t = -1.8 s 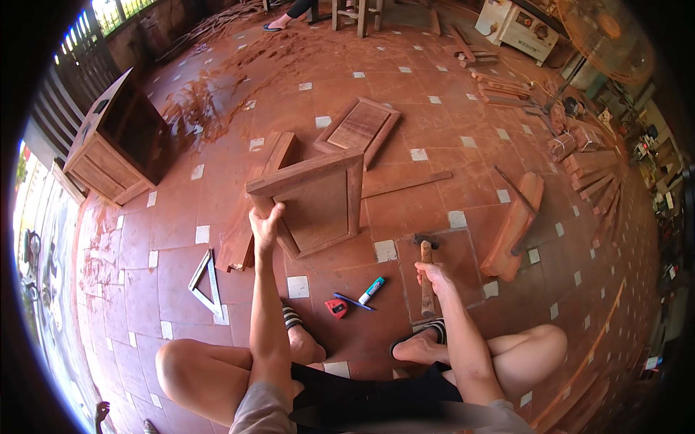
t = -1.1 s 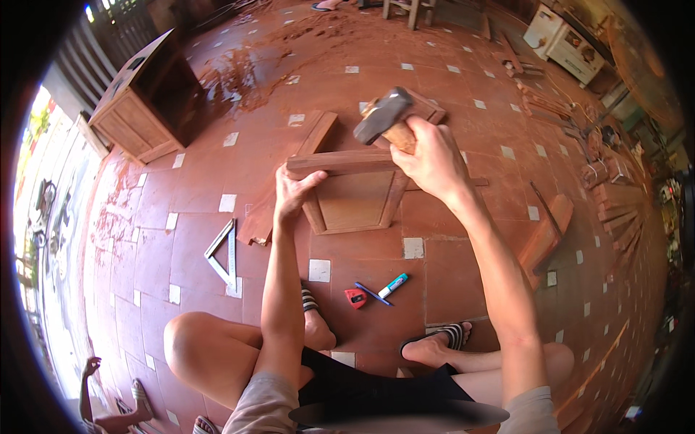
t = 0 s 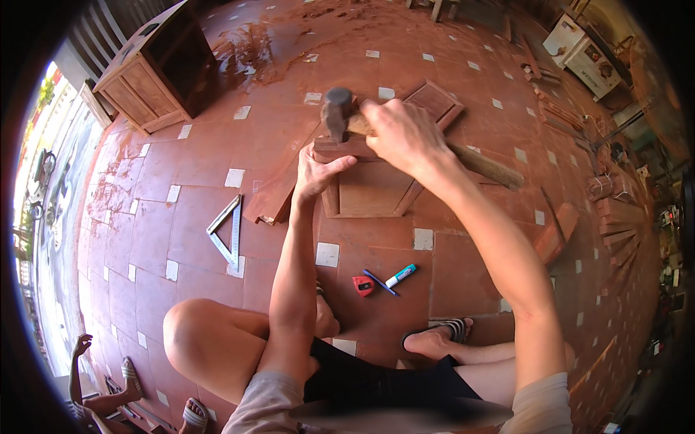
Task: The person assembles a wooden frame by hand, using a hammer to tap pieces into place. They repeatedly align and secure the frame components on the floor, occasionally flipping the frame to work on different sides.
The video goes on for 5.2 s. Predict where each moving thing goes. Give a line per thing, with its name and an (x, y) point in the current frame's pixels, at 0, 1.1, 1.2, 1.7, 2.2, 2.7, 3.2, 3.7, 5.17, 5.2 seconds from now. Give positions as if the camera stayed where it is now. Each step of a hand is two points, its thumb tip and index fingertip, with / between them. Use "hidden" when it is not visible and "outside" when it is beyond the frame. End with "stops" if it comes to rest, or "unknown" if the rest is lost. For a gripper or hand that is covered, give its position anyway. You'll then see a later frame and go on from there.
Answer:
wooden door frame with panel: (369, 184) (376, 181) (376, 178) (376, 178) (374, 178) (374, 175) (397, 167) (404, 169) (380, 152) (379, 152)
hammer with wooden handle: (407, 141) (481, 162) (488, 184) (470, 219) (469, 248) (476, 273) stops
short mitered wooden rail: (356, 150) (375, 146) (377, 144) (375, 148) (374, 149) (363, 121) (361, 103) (341, 101) (302, 121) (301, 121)
short mitered wooden rail: (364, 214) (378, 213) (376, 214) (383, 215) (381, 215) (395, 241) (433, 248) (453, 233) (450, 184) (450, 185)
left hand: (356, 159)/(348, 147) (349, 155)/(341, 142) (348, 154)/(342, 141) (346, 156)/(339, 143) (341, 164)/(332, 150) (327, 147)/(332, 153) (330, 140)/(340, 142) (316, 140)/(332, 145) (291, 152)/(313, 160) (290, 152)/(312, 158)
right hand: (377, 127)/(381, 124) (452, 152)/(459, 148) (457, 157)/(465, 160) (444, 186)/(450, 192) (450, 230)/(454, 228) (459, 248)/(462, 250) (470, 211)/(459, 212) (512, 198)/(491, 190) (434, 242)/(435, 214) (432, 242)/(434, 215)

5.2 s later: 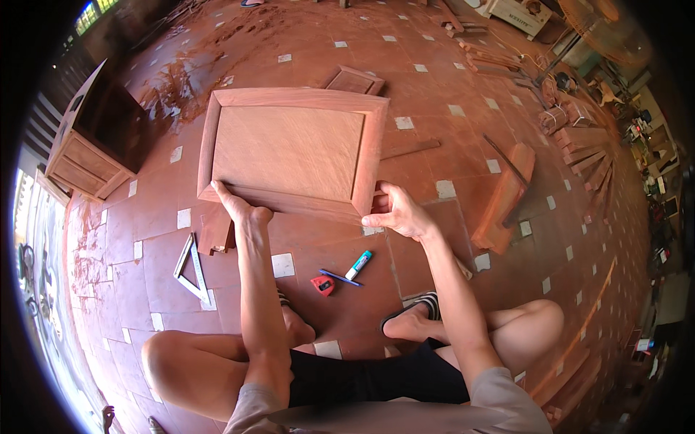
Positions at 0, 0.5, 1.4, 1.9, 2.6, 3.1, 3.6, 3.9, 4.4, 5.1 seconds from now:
wooden door frame with panel: (289, 150) (295, 145) (288, 191) (314, 197) (298, 203) (301, 208) (302, 209) (302, 209) (299, 210) (298, 215)
red tape measure: (323, 284) (323, 284) (323, 284) (323, 284) (323, 284) (323, 284) (319, 282) (323, 281) (487, 203) (498, 225)
teal and white marker: (358, 265) (358, 265) (358, 265) (358, 265) (358, 265) (354, 266) (328, 282) (328, 281) (494, 201) (508, 230)
blue pen: (340, 278) (340, 278) (340, 278) (340, 278) (340, 278) (343, 259) (315, 285) (315, 286) (476, 201) (498, 218)
short mitered wooden rail: (208, 146) (213, 126) (213, 181) (257, 204) (246, 223) (252, 234) (256, 237) (255, 237) (248, 237) (255, 252)
short mitered wooden rail: (369, 158) (380, 172) (377, 184) (375, 189) (348, 178) (348, 180) (348, 179) (349, 179) (346, 180) (337, 181)
left hand: (210, 177)/(237, 175) (213, 169)/(237, 163) (205, 186)/(230, 156) (258, 208)/(263, 192) (250, 222)/(251, 212) (245, 226)/(258, 224) (246, 226)/(259, 230) (250, 226)/(260, 229) (261, 228)/(260, 229) (264, 240)/(268, 240)
right hand: (363, 222)/(362, 193) (361, 225)/(362, 210) (382, 211)/(380, 198) (385, 224)/(382, 204) (363, 260)/(364, 243) (358, 271)/(359, 265) (330, 290)/(329, 271) (332, 293)/(332, 273) (488, 221)/(495, 199) (496, 228)/(502, 225)

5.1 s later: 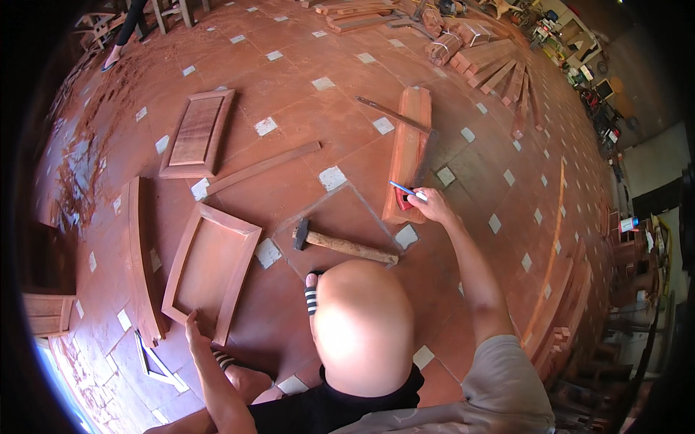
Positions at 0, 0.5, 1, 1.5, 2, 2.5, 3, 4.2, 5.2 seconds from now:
wooden door frame with panel: (211, 271) (211, 271) (214, 270) (225, 259) (229, 250) (229, 252) (228, 255) (224, 256) (220, 259)
hammer with wooden handle: (342, 246) (342, 246) (342, 246) (322, 244) (252, 265) (241, 276) (231, 292) (232, 296) (230, 309)
short mitered wooden rail: (192, 324) (192, 324) (194, 325) (209, 318) (211, 310) (210, 310) (208, 313) (210, 322) (208, 332)
short mitered wooden rail: (230, 220) (229, 220) (235, 215) (242, 195) (245, 184) (246, 184) (242, 187) (235, 191) (231, 194)
left hand: (193, 310)/(197, 308) (193, 310)/(197, 309) (201, 310)/(203, 311) (219, 298)/(222, 313) (209, 294)/(216, 301) (206, 295)/(191, 293) (202, 301)/(193, 294) (192, 301)/(194, 301) (193, 307)/(195, 307)
right hand: (407, 200)/(414, 192) (417, 183)/(425, 183) (354, 229)/(357, 218) (325, 253)/(332, 244) (258, 269)/(256, 252) (245, 284)/(242, 265) (242, 292)/(232, 274) (238, 296)/(232, 279) (238, 306)/(232, 292)

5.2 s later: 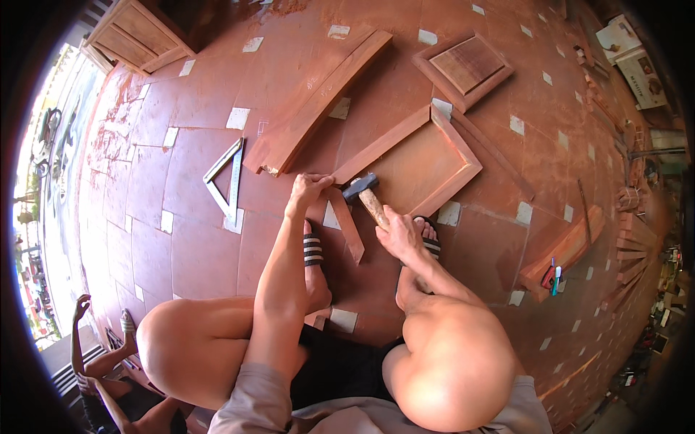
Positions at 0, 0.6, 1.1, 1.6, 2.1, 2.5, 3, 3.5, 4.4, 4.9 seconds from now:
hammer with wooden handle: (386, 222) (394, 215) (384, 225) (397, 218) (397, 216) (415, 205) (456, 182) (474, 190) (495, 208) (482, 224)
short mitered wooden rail: (344, 220) (344, 224) (333, 231) (334, 235) (301, 231) (302, 217) stops
short mitered wooden rail: (456, 138) (454, 135) (450, 133) (451, 133) (451, 133) (451, 133) (451, 133) (458, 129) (451, 115) (451, 115)
left hand: (332, 179)/(329, 178) (329, 181)/(327, 181) (328, 182)/(323, 184) (341, 213)/(315, 199) (305, 205)/(294, 194) (317, 187)/(297, 170) (366, 171)/(349, 164) (365, 169)/(348, 165) (363, 168)/(348, 162) (353, 169)/(335, 157)
right hand: (387, 224)/(391, 208) (384, 226)/(389, 213) (382, 229)/(385, 210) (391, 224)/(401, 203) (390, 222)/(401, 204) (406, 210)/(416, 198) (446, 179)/(460, 185) (466, 182)/(478, 191) (488, 220)/(495, 219) (467, 350)/(458, 289)

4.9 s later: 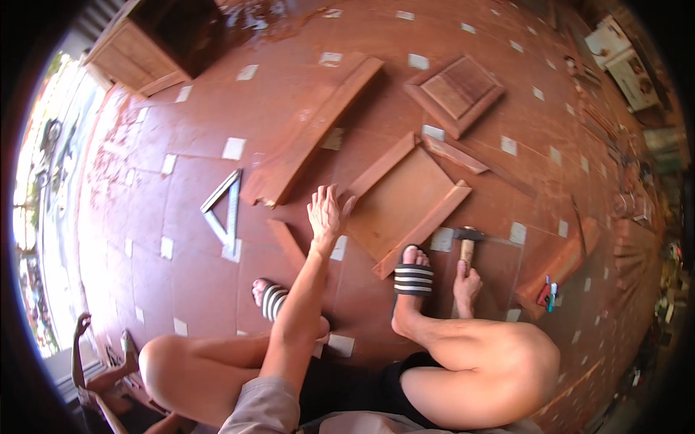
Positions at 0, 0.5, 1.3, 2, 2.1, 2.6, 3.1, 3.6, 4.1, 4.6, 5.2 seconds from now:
hammer with wooden handle: (465, 265) (470, 277) (460, 269) (459, 265) (459, 264) (461, 262) (461, 261) (461, 262) (461, 263) (477, 259) (630, 307)
short mitered wooden rail: (288, 244) (316, 260) (430, 160) (397, 138) (350, 196) (333, 257) (342, 252) (338, 247) (345, 248) (349, 246) (350, 246)
left hand: (347, 200)/(329, 188) (315, 244)/(294, 244) (458, 168)/(460, 161) (398, 141)/(382, 135) (353, 184)/(332, 185) (334, 249)/(316, 249) (346, 243)/(326, 244) (341, 238)/(319, 240) (350, 242)/(326, 243) (348, 233)/(332, 235) (316, 215)/(314, 215)
right hand: (449, 380)/(441, 325) (448, 334)/(456, 315) (456, 265)/(461, 275) (456, 263)/(459, 276) (457, 262)/(461, 276) (455, 260)/(461, 271) (455, 266)/(462, 276) (455, 265)/(464, 274) (456, 268)/(466, 276) (467, 261)/(474, 269) (619, 303)/(621, 302)

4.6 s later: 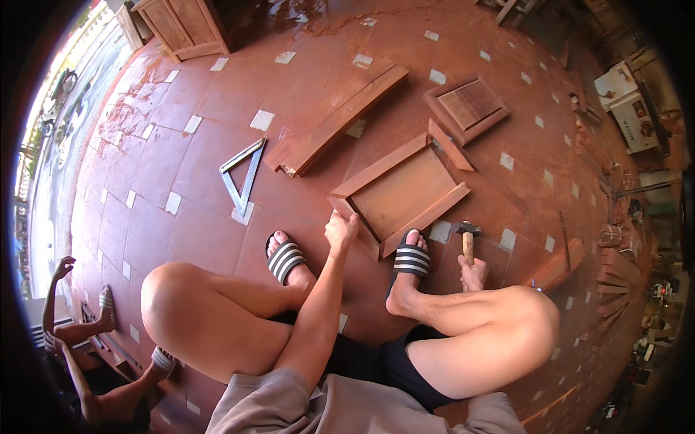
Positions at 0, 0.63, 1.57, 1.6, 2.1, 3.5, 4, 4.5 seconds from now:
hammer with wooden handle: (469, 257) (615, 281) (348, 273) (349, 273) (358, 269) (363, 256) (364, 265) (359, 248)
left hand: (356, 214)/(339, 216) (329, 193)/(325, 194) (360, 186)/(355, 180) (360, 189)/(355, 182) (362, 190)/(358, 180) (366, 179)/(364, 165) (365, 172)/(363, 164) (371, 164)/(358, 166)
right hand: (460, 257)/(466, 267) (602, 268)/(603, 270) (338, 268)/(350, 269) (338, 270)/(350, 270) (347, 269)/(360, 270) (349, 258)/(361, 260) (350, 260)/(363, 262) (346, 246)/(359, 249)

